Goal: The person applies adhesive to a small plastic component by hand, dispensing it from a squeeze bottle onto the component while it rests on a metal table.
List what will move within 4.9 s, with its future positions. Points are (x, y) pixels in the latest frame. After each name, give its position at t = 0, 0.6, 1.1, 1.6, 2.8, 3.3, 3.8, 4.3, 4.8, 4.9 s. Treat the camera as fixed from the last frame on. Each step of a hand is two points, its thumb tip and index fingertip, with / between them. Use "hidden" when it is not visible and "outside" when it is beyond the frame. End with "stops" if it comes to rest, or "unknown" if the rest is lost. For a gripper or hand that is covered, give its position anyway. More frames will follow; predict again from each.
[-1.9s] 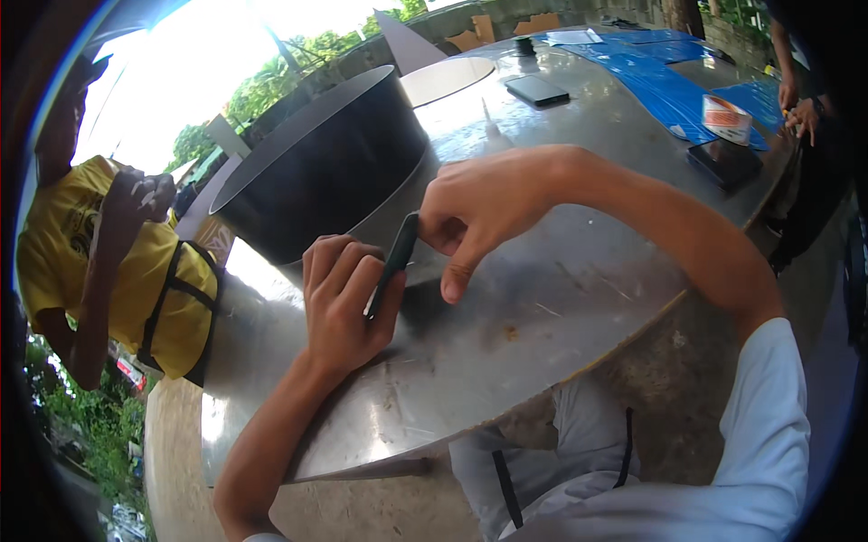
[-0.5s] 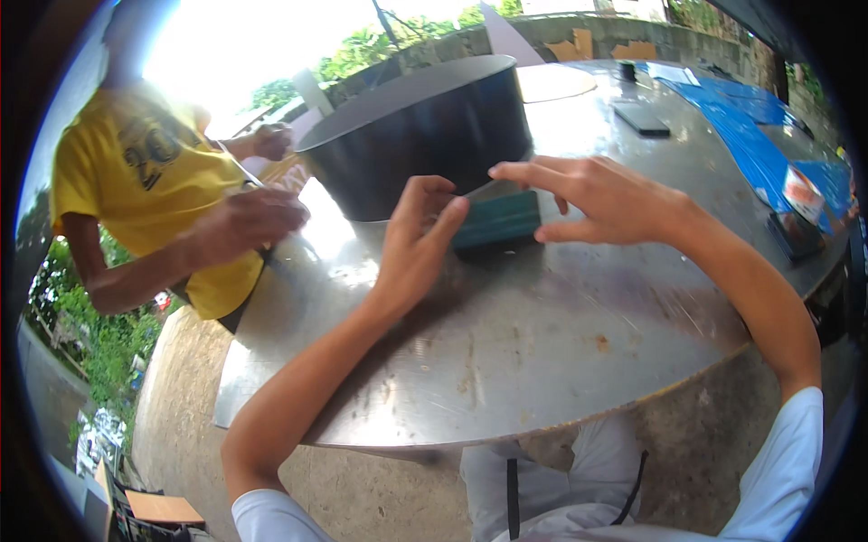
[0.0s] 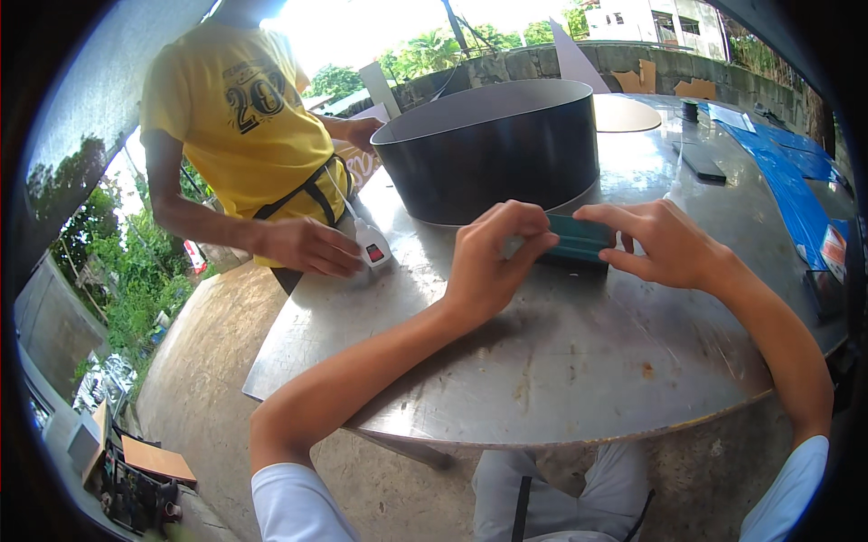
teal plastic squeegee with black felt edge: (575, 240) (576, 244) (574, 271) (577, 271) (576, 281) stops
left hand: (552, 236)/(541, 222) (540, 227)/(537, 195) (560, 248)/(561, 205) (562, 253)/(565, 208) (554, 244)/(584, 227) (526, 202)/(588, 233) (497, 184)/(590, 231) (486, 177)/(588, 222) stops
right hand: (610, 258)/(583, 214) (605, 255)/(583, 220) (594, 274)/(577, 263) (601, 274)/(592, 253) (604, 272)/(602, 259) (607, 280)/(594, 267) (594, 257)/(602, 248) stops

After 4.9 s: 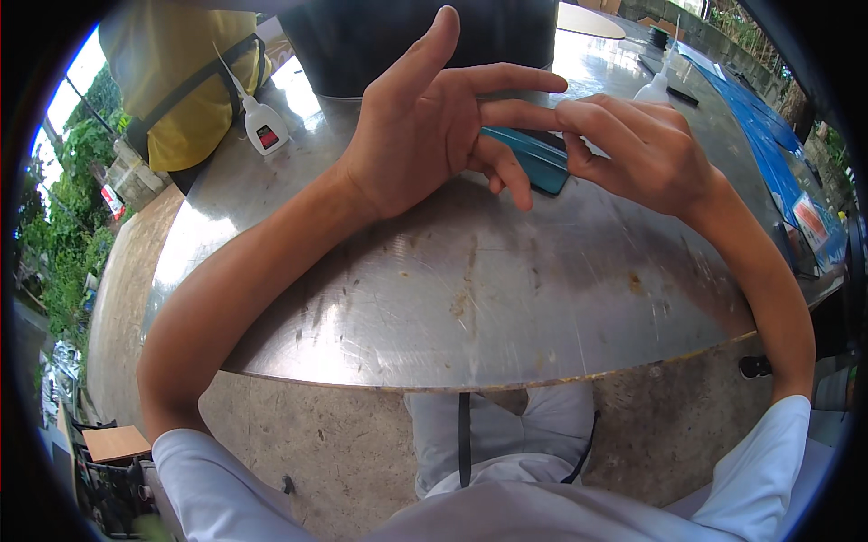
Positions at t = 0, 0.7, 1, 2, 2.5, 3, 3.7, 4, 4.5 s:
left hand: (416, 12)/(556, 87) (418, 5)/(562, 83) (413, 6)/(559, 83) outside/(559, 86) outside/(553, 90) stops
right hand: (564, 136)/(574, 125) (569, 151)/(579, 134) (572, 139)/(581, 129) (565, 135)/(568, 109) (564, 141)/(573, 122) (566, 140)/(570, 115) (562, 139)/(567, 124) (560, 136)/(570, 125) (566, 116)/(590, 110)

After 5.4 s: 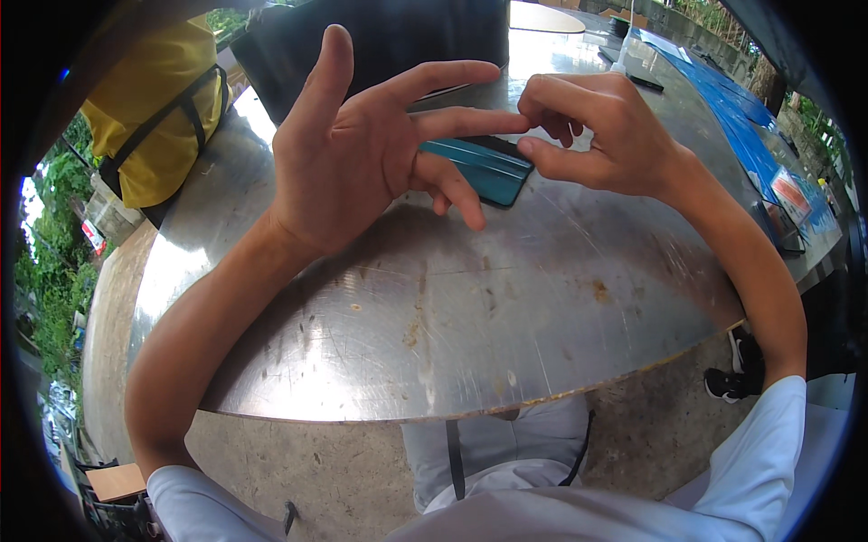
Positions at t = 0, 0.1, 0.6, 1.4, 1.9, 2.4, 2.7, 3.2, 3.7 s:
left hand: (300, 28)/(483, 75) (321, 15)/(492, 76) (304, 42)/(469, 91) (338, 32)/(489, 95) (335, 31)/(500, 94) (454, 208)/(565, 198) (456, 202)/(561, 203) (536, 278)/(550, 200) (535, 250)/(542, 210)
right hand: (526, 138)/(542, 126) (521, 145)/(551, 131) (495, 167)/(541, 150) (508, 175)/(537, 153) (527, 189)/(554, 160) (585, 292)/(573, 192) (569, 263)/(559, 190) (562, 268)/(556, 198) (553, 293)/(563, 205)

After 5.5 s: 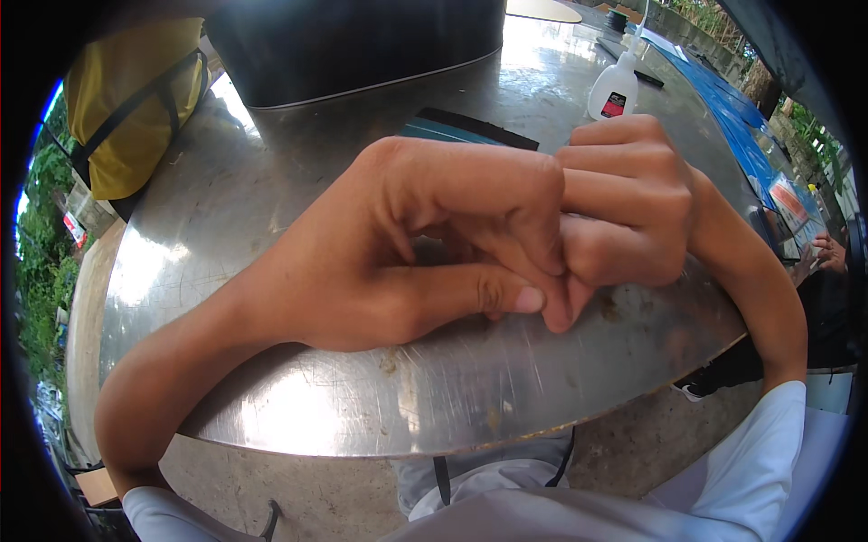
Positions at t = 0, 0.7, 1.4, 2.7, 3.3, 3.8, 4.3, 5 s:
teal plastic squeegee with black felt edge: (461, 135) (461, 135) (461, 135) (461, 135) (461, 135) (461, 135) (476, 152) (488, 130)
left hand: (527, 313)/(521, 291) (537, 309)/(534, 278) (522, 396)/(607, 260) (505, 259)/(585, 269) (487, 220)/(607, 294) (432, 128)/(473, 45) (412, 146)/(421, 82) (418, 133)/(431, 55)
right hand: (539, 289)/(590, 236) (549, 279)/(597, 237) (597, 241)/(584, 148) (624, 258)/(580, 183) (667, 247)/(588, 163) (533, 59)/(544, 64) (487, 199)/(474, 81) (511, 183)/(480, 41)

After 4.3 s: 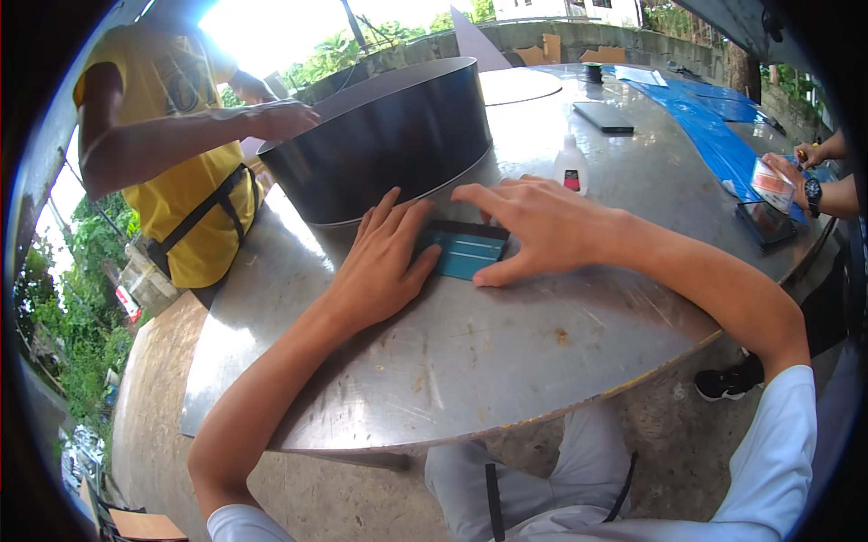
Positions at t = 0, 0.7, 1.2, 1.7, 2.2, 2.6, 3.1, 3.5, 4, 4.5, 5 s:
teal plastic squeegee with black felt edge: (464, 252) (457, 243) (447, 249) (442, 255) (446, 254) (446, 255) (452, 257) (448, 261) (448, 265) (453, 226) (436, 248)
left hand: (429, 251)/(426, 201) (429, 242)/(427, 184) (433, 241)/(434, 181) (438, 238)/(439, 179) (439, 238)/(439, 179) (440, 237)/(439, 178) (448, 243)/(449, 183) (437, 241)/(437, 186) (433, 249)/(421, 221) (427, 237)/(407, 234) (405, 244)/(409, 220)
right hand: (482, 282)/(462, 195) (490, 269)/(448, 177) (497, 245)/(457, 216) (480, 260)/(444, 220) (482, 250)/(445, 222) (483, 253)/(447, 224) (479, 262)/(460, 226) (478, 275)/(454, 236) (482, 282)/(454, 258) (495, 218)/(476, 190) (583, 93)/(578, 64)

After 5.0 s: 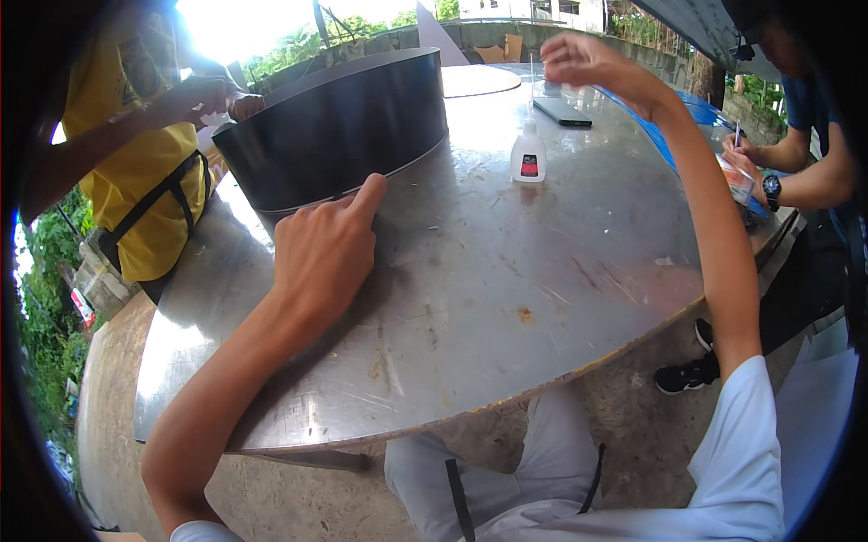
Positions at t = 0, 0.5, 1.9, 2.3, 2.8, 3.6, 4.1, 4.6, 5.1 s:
teal plastic squeegee with black felt edge: (391, 226) (376, 245) (323, 238) stops
white glue squeeze bottle with red label: (528, 156) (531, 160) (466, 211) (440, 192) (449, 190) (448, 198) (430, 190) (425, 204) (410, 201)
left hand: (358, 228)/(363, 203) (407, 246)/(378, 225) (467, 205)/(466, 214) (455, 206)/(414, 207) (458, 199)/(428, 181) (462, 199)/(455, 190) (443, 192)/(431, 163) (461, 213)/(442, 170) (436, 199)/(429, 162)
right hand: (546, 81)/(542, 56) (512, 106)/(516, 101) (444, 116)/(441, 127) (446, 119)/(448, 128) (451, 114)/(449, 131) (450, 112)/(451, 112) (476, 136)/(465, 124) (485, 134)/(489, 146) (471, 152)/(473, 145)

